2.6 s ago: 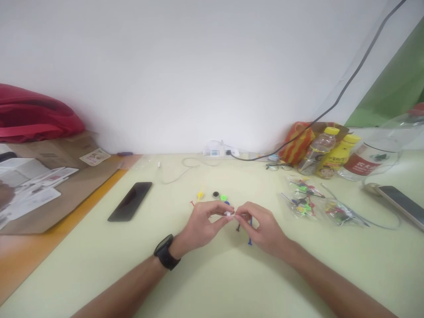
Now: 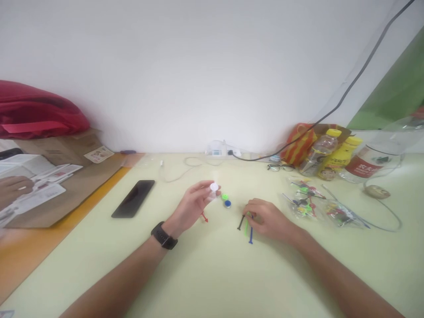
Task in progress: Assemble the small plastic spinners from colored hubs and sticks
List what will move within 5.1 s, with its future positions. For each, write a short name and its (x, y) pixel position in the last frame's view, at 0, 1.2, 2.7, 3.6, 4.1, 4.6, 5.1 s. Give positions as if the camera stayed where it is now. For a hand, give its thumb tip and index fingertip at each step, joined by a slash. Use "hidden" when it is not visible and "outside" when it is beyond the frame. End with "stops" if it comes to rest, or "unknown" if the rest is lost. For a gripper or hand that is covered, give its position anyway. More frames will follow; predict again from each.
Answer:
white plastic spinner: (214, 187) (208, 183) (208, 202) stops
green round hub: (225, 197) (225, 197) (225, 197) (225, 197) (225, 197) (225, 197) (228, 210)
green plastic stick: (247, 223) (253, 202) (240, 205) (236, 201) (236, 201) (237, 201) (239, 209)
left hand: (213, 188)/(216, 184) (197, 176)/(208, 181) (230, 224)/(233, 230) (235, 227)/(235, 226) (235, 228)/(234, 220) (241, 234)/(236, 234) (203, 224)/(199, 233)
right hand: (252, 218)/(246, 220) (252, 203)/(250, 206) (245, 210)/(235, 208) (243, 207)/(235, 205) (243, 207)/(235, 204) (242, 206)/(235, 206) (243, 210)/(250, 220)

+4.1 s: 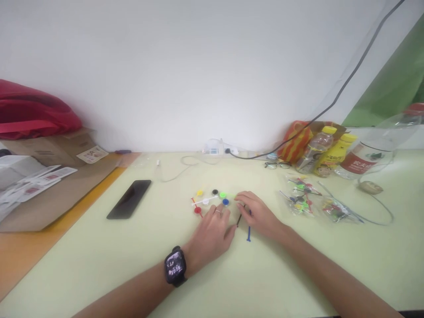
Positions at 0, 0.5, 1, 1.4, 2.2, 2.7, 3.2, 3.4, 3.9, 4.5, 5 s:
red plastic spinner: (197, 210) (197, 210) (197, 210) (195, 198) stops
green round hub: (223, 195) (223, 195) (225, 209) (222, 222) (223, 216) (227, 212) (227, 214) (226, 215) (225, 219) (228, 216) (227, 211)
green plastic stick: (234, 200) (235, 200) (236, 208) (234, 220) (233, 209) (231, 213) (231, 214) (230, 215) (229, 220) (229, 217) (227, 217)
left hand: (233, 226)/(232, 219) (239, 232)/(234, 232) (200, 224)/(196, 232) (201, 207)/(203, 206) (232, 223)/(229, 217) (232, 222)/(232, 211) (231, 220)/(232, 215) (230, 220)/(232, 215) (226, 225)/(231, 221) (228, 218)/(229, 218) (226, 213)/(225, 208)
right hand: (240, 206)/(232, 203) (240, 205)/(233, 205) (240, 209)/(248, 219) (239, 220)/(247, 230) (237, 214)/(232, 216) (238, 209)/(239, 212) (235, 215)/(233, 218) (235, 217)/(235, 220) (235, 221)/(236, 227) (236, 214)/(235, 214) (241, 210)/(236, 190)

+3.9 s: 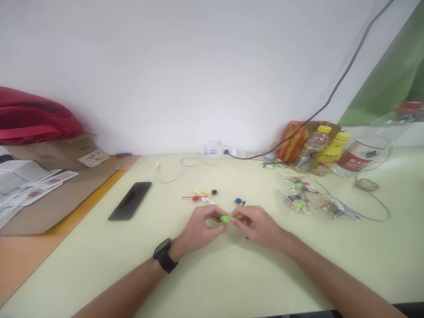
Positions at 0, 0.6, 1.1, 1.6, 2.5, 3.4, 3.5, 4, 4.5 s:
green round hub: (225, 218) (227, 215) (226, 210) (226, 209) (227, 211) (209, 188) stops
green plastic stick: (228, 219) (228, 216) (226, 216) (227, 210) (227, 217) (209, 190) stops
black plastic stick: (238, 217) (238, 217) (238, 217) (238, 217) (238, 217) (238, 217) (238, 217) (239, 216) (242, 200)
left hand: (225, 224)/(230, 220) (227, 216)/(228, 217) (225, 212)/(224, 207) (226, 213)/(224, 207) (226, 214)/(225, 208) (206, 190)/(208, 185) (204, 189)/(207, 182) (188, 177)/(206, 184) (191, 178)/(205, 185)
right hand: (234, 220)/(235, 225) (235, 212)/(234, 213) (239, 209)/(235, 190) (235, 214)/(242, 222) (240, 210)/(233, 202) (242, 198)/(247, 211) (243, 197)/(248, 209) (245, 212)/(242, 215) (247, 201)/(245, 204)

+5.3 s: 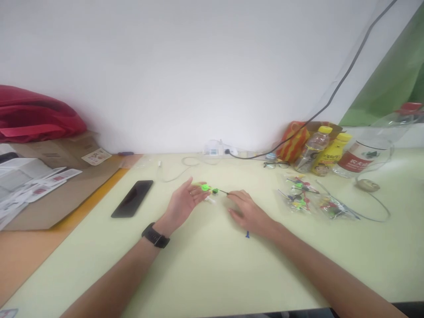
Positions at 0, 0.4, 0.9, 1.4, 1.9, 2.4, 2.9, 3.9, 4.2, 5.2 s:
green round hub: (205, 187) (204, 190) (213, 215) (209, 209) hidden hidden hidden hidden hidden hidden
green plastic stick: (206, 188) (202, 190) (213, 216) (209, 211) hidden hidden hidden hidden hidden hidden
black round hub: (215, 192) (216, 191) (216, 196) (229, 203) (232, 213) (227, 217) (224, 211) stops
black plastic stick: (227, 194) (226, 194) (227, 198) (239, 205) (240, 210) (241, 216) (236, 208) (227, 207) stops
left hand: (194, 178)/(205, 183) (198, 180)/(205, 185) (220, 219)/(217, 219) (214, 213)/(215, 211) (229, 225)/(235, 208) (230, 224)/(229, 219) (229, 217)/(228, 211) (228, 215)/(230, 207) (228, 214)/(230, 208) (227, 213)/(225, 209)
right hand: (232, 211)/(225, 200) (228, 214)/(223, 202) (229, 211)/(231, 210) (236, 207)/(249, 216) (237, 213)/(255, 220) (238, 211)/(258, 217) (241, 219)/(243, 223) (238, 210)/(230, 210) (241, 211)/(232, 212) (236, 209)/(234, 211)

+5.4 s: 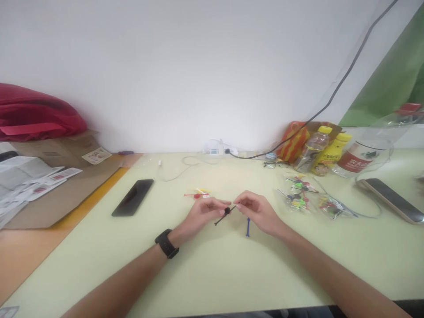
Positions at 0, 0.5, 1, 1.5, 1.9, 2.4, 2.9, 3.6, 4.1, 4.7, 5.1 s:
black round hub: (227, 210) (228, 208) (227, 206) (219, 197) (218, 196) (216, 191) (216, 192) (222, 206) (223, 218) (235, 226) (218, 201)
black plastic stick: (226, 213) (229, 211) (229, 207) (220, 198) (220, 196) (218, 192) (216, 191) (221, 207) (223, 220) (236, 227) (219, 203)
blue plastic stick: (248, 224) (248, 224) (248, 224) (248, 224) (249, 220) (249, 219) (247, 219) (246, 219) (247, 218) (243, 216) (244, 202)
left hand: (226, 212)/(227, 211) (227, 210)/(226, 203) (225, 207)/(226, 202) (216, 196)/(220, 193) (215, 196)/(219, 191) (209, 190)/(216, 189) (200, 183)/(216, 188) (221, 204)/(224, 202) (230, 227)/(229, 216) (230, 238)/(243, 228) (221, 212)/(228, 208)
right hand: (237, 205)/(235, 206) (242, 206)/(243, 183) (241, 200)/(246, 211) (251, 225)/(247, 224) (251, 223)/(250, 222) (253, 219)/(251, 219) (253, 219)/(250, 221) (252, 219)/(250, 221) (252, 219)/(249, 221) (247, 217)/(245, 220) (247, 206)/(248, 208)

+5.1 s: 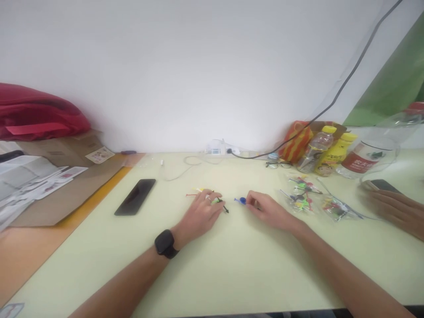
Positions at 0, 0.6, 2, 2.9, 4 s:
blue round hub: (242, 201) (242, 201) (242, 201) (243, 199) (232, 217)
blue plastic stick: (246, 202) (232, 208) (233, 208) (251, 198) (241, 203)
left hand: (223, 212)/(230, 208) (223, 204)/(219, 200) (227, 208)/(220, 210) (228, 208)/(224, 203) (234, 222)/(233, 218)
right hand: (249, 206)/(250, 209) (235, 211)/(236, 218) (235, 212)/(235, 218) (246, 202)/(244, 201) (243, 207)/(229, 203)

